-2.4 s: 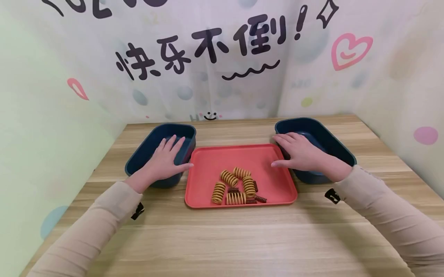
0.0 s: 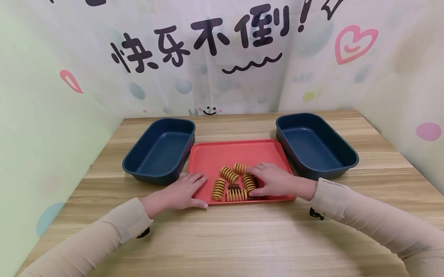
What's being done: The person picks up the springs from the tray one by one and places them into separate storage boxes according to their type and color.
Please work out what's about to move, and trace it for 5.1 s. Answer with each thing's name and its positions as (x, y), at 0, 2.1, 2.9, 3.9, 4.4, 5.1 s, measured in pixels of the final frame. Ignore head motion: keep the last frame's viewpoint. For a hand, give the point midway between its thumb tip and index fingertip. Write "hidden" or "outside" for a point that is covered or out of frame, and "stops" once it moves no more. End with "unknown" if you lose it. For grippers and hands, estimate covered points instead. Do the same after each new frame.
large yellow spring: (249, 183) (256, 167) (265, 152) (276, 142) (282, 136) (285, 134)
right hand: (245, 183) (253, 170) (261, 154) (272, 144) (279, 138) (283, 134)

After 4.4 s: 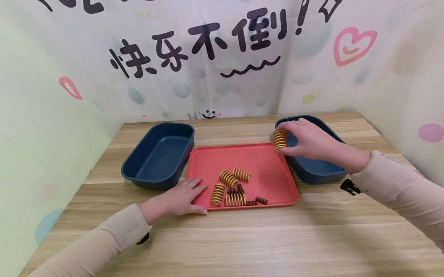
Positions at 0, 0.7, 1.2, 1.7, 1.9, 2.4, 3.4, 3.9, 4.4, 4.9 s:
large yellow spring: (280, 139) (283, 137) (289, 133) (292, 128) (294, 125) (296, 121) (295, 120) (295, 120) (295, 122) (295, 124)
right hand: (277, 141) (282, 137) (285, 135) (288, 129) (290, 126) (292, 121) (292, 121) (292, 121) (291, 121) (292, 125)

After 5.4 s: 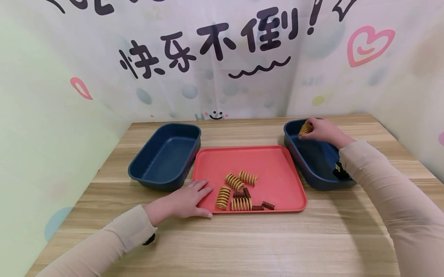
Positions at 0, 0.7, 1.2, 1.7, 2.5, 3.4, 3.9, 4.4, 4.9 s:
large yellow spring: (305, 130) (307, 135) (307, 137) (308, 138) hidden (307, 140) (297, 138) stops

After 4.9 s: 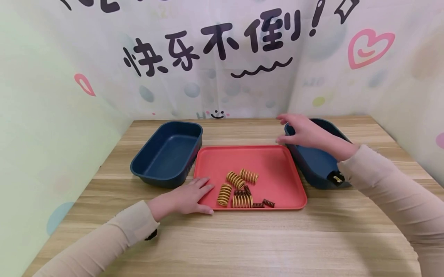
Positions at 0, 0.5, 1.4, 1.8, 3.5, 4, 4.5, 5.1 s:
small dark brown spring: (248, 190) (248, 190) (248, 190) (248, 190) (248, 190) (249, 187) (251, 184) (255, 177)
right hand: (275, 129) (264, 143) (250, 171) (248, 182) (249, 190) (250, 188) (251, 184) (255, 178)

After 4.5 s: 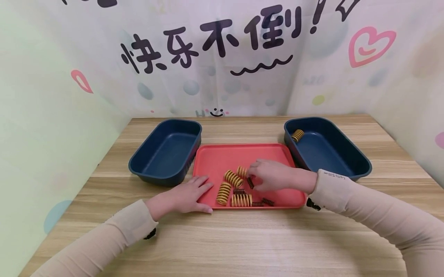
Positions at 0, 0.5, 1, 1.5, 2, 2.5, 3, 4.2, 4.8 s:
small dark brown spring: (250, 183) (254, 176) (258, 170) (256, 175) (249, 190) stops
large yellow spring: (243, 172) (243, 172) (243, 172) (243, 172) (243, 172) (243, 172) (247, 175) (261, 169) (275, 155)
right hand: (251, 183) (255, 177) (258, 172) (256, 177) (250, 189) (241, 174) (241, 176) (255, 170) (269, 157)

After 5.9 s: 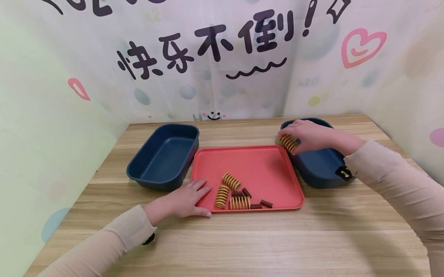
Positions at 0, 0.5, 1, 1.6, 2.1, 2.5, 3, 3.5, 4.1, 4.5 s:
large yellow spring: (289, 143) (296, 139) (302, 138) (303, 135) (304, 133) (305, 133) (308, 136) (309, 140) stops
right hand: (285, 147) (291, 143) (297, 140) (298, 137) (299, 134) (300, 135) (303, 138) (304, 141) stops

